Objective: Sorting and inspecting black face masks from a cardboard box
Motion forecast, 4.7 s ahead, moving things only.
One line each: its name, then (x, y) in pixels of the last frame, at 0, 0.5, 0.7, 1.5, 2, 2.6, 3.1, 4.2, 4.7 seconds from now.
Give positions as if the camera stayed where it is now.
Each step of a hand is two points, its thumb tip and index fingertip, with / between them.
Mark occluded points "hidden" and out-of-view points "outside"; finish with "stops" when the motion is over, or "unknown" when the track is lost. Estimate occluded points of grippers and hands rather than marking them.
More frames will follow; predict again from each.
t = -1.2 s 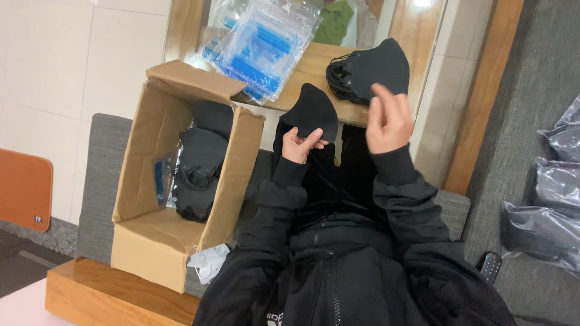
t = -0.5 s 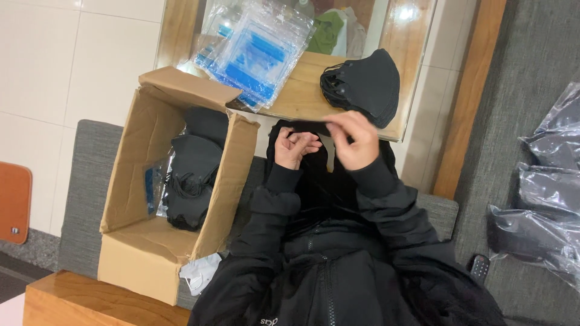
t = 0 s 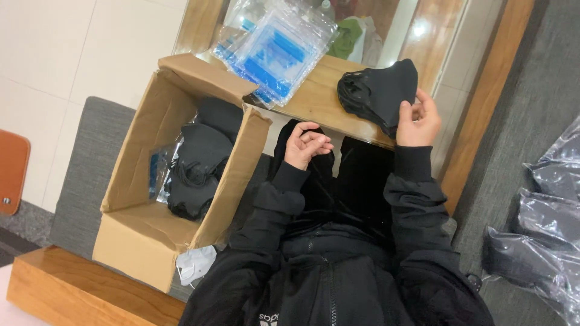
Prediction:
stack of black face masks: (373, 98) (383, 94) (379, 97) (378, 107) (377, 106) (376, 108) (372, 124) (383, 107) (384, 109)
left hand: (323, 138)/(316, 126) (324, 135)/(320, 124) (339, 115)/(332, 102) (374, 118)/(393, 77) (371, 116)/(392, 88) (363, 116)/(390, 83) (376, 124)/(348, 90) (305, 81)/(294, 63) (287, 76)/(286, 77)
right hand: (406, 101)/(415, 88) (395, 105)/(431, 83) (385, 108)/(407, 90) (380, 119)/(399, 100) (385, 118)/(402, 97) (383, 120)/(399, 101) (379, 127)/(387, 114) (390, 112)/(400, 99) (390, 116)/(402, 101)

